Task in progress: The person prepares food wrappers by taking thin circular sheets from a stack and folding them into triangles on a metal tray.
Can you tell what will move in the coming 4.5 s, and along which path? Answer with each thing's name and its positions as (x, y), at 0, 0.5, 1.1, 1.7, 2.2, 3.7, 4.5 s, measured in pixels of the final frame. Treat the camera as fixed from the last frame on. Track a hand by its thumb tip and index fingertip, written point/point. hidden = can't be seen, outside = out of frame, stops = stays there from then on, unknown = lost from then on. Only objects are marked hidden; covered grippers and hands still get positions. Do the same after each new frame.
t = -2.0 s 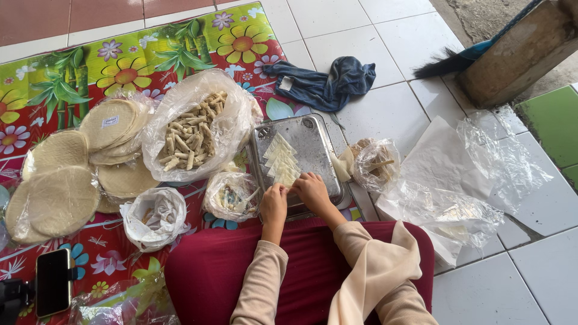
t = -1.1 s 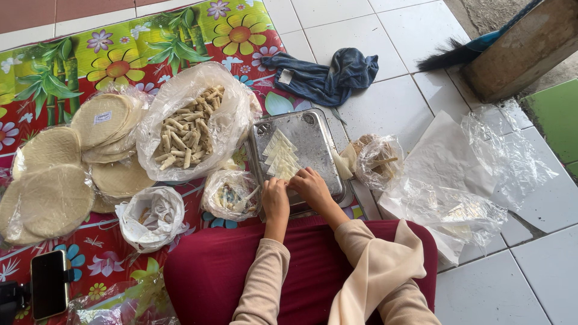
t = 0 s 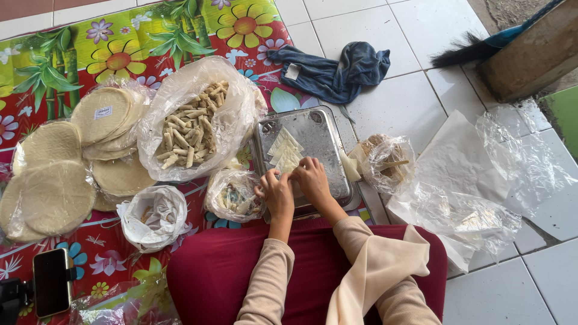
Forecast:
small wooden spoon: (395, 163) (395, 163) (384, 168) (391, 172) (358, 172) (390, 170) (336, 174)
triangular pastry wrapper: (288, 174) (271, 170) hidden hidden hidden hidden hidden
left hand: (289, 182)/(289, 178) (278, 164)/(275, 165) (254, 160)/(252, 157) (291, 197)/(277, 192) (288, 195)/(281, 194) stops
right hand: (292, 175)/(296, 172) (404, 154)/(405, 149) (394, 166)/(396, 164) (409, 166)/(404, 166) (378, 171)/(373, 169) (399, 172)/(399, 168) (359, 173)/(354, 171)

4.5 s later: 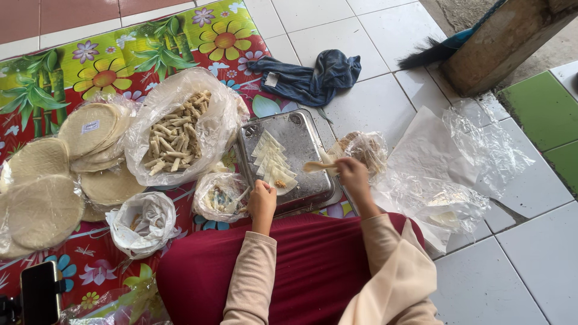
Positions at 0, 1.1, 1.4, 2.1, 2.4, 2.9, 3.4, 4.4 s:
small wooden spoon: (319, 166) (373, 164) stops
triangular pastry wrapper: (283, 183) (283, 185) (283, 187) (278, 183) (276, 177) (277, 175) (275, 174) (275, 170)
left hand: (272, 188)/(265, 187) (280, 189)/(276, 186) (280, 190)/(276, 185) (277, 185)/(273, 185) (277, 183)/(275, 181) (275, 181)/(271, 177) (275, 179)/(273, 177) (277, 176)/(274, 173)
right hand: (340, 164)/(336, 163) (329, 165)/(331, 162) (290, 184)/(294, 182) (282, 181)/(284, 181) (279, 184)/(282, 181) (279, 183)/(281, 181) (279, 180)/(281, 178) (279, 174)/(280, 170)

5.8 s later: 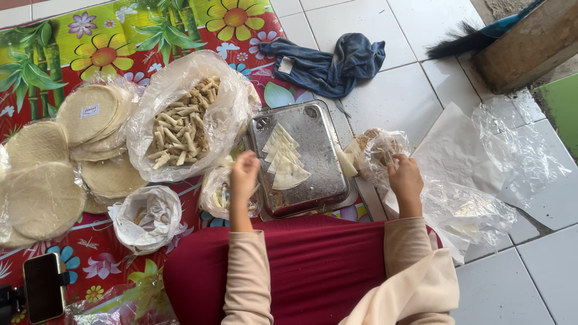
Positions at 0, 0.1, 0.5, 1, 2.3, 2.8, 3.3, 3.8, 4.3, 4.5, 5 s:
small wooden spoon: (391, 160) (389, 161) (391, 161) (394, 165) (327, 158) (361, 162) (394, 165) stops
left hand: (259, 160)/(254, 152) (276, 176)/(271, 174) (286, 187)/(274, 180) (283, 181)/(273, 179) (280, 174)/(276, 173) (287, 182)/(285, 178) (288, 183)/(286, 177) (287, 183)/(286, 178) (282, 183)/(281, 171) (283, 184)/(283, 175) (285, 188)/(284, 182)
right hand: (390, 165)/(395, 157) (388, 169)/(396, 160) (399, 163)/(400, 164) (416, 169)/(409, 167) (340, 164)/(338, 161) (387, 159)/(386, 149) (303, 175)/(308, 173) (296, 179)/(297, 172) (293, 181)/(294, 173) stops

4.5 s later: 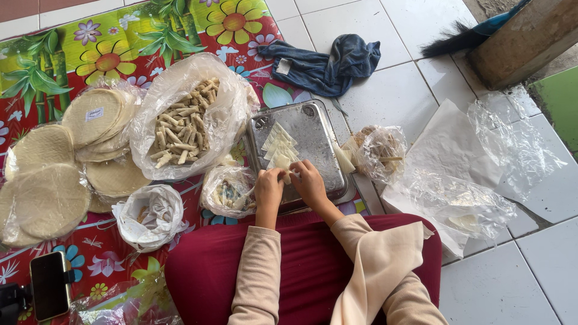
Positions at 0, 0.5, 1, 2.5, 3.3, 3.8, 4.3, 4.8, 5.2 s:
triangular pastry wrapper: (285, 170) (285, 170) (285, 168) (282, 161) (282, 160) (285, 156) (284, 154) stops
left hand: (283, 180)/(283, 171) (285, 183)/(284, 178) (284, 181)/(283, 173) (280, 166)/(276, 160) (279, 167)/(279, 159) (282, 164)/(281, 160) (282, 162)/(280, 155) (282, 160)/(280, 154) (282, 152)/(279, 150)
right hand: (292, 175)/(293, 169) (290, 173)/(293, 168) (288, 179)/(288, 173) (285, 170)/(287, 166) (287, 168)/(288, 165) (289, 162)/(288, 159) (288, 159)/(288, 155) (288, 156)/(288, 152) (319, 129)/(320, 120)

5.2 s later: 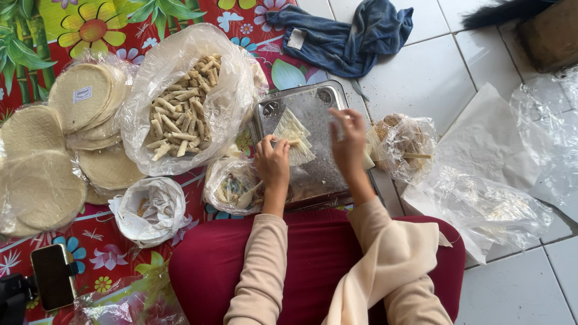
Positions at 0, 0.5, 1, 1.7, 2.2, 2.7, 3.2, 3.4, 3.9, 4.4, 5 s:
small wooden spoon: (415, 155) (413, 162) (410, 159) (427, 159) (327, 157) (302, 161) (393, 149) (413, 164) stops
triangular pastry wrapper: (291, 142) (241, 148) hidden hidden hidden hidden hidden hidden hidden hidden hidden
left hand: (287, 144)/(284, 141) (255, 153)/(249, 147) (283, 166)/(276, 165) (283, 163)/(274, 160) (280, 164)/(275, 164) (280, 161)/(273, 166) (291, 162)/(290, 159) (294, 164)/(292, 160) (292, 163)/(289, 159) (287, 166)/(292, 156) (294, 153)/(288, 149)
right hand: (331, 121)/(332, 110) (420, 164)/(422, 155) (416, 150)/(414, 150) (456, 160)/(449, 157) (348, 154)/(342, 152) (319, 164)/(315, 157) (421, 151)/(414, 148) (433, 161)/(428, 160) (303, 168)/(315, 162) (298, 174)/(294, 163) (298, 153)/(304, 154)

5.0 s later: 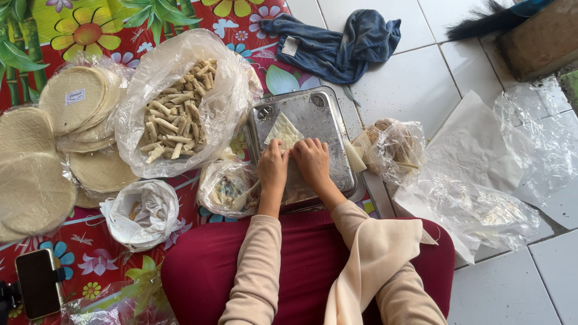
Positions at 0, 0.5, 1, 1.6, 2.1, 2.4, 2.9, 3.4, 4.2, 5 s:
triangular pastry wrapper: (289, 147) (290, 145) (289, 142) (286, 139) (286, 135) (286, 135) (289, 134) (198, 109) hidden hidden
triangular pastry wrapper: hidden hidden hidden hidden hidden hidden (291, 140) (291, 140) (290, 153) (301, 175)
left hand: (288, 150)/(282, 146) (287, 149)/(285, 147) (288, 148)/(287, 144) (285, 142)/(283, 141) (285, 140)/(283, 136) (284, 140)/(284, 136) (289, 139)/(285, 128) (208, 118)/(207, 114) (284, 154)/(272, 146) (288, 173)/(283, 165)
right hand: (292, 150)/(298, 151) (293, 147)/(297, 147) (293, 146)/(294, 145) (290, 147)/(291, 142) (289, 141)/(291, 138) (289, 144)/(289, 133) (301, 121)/(304, 114) (406, 113)/(403, 106) (411, 159)/(412, 161) (430, 167)/(423, 165)

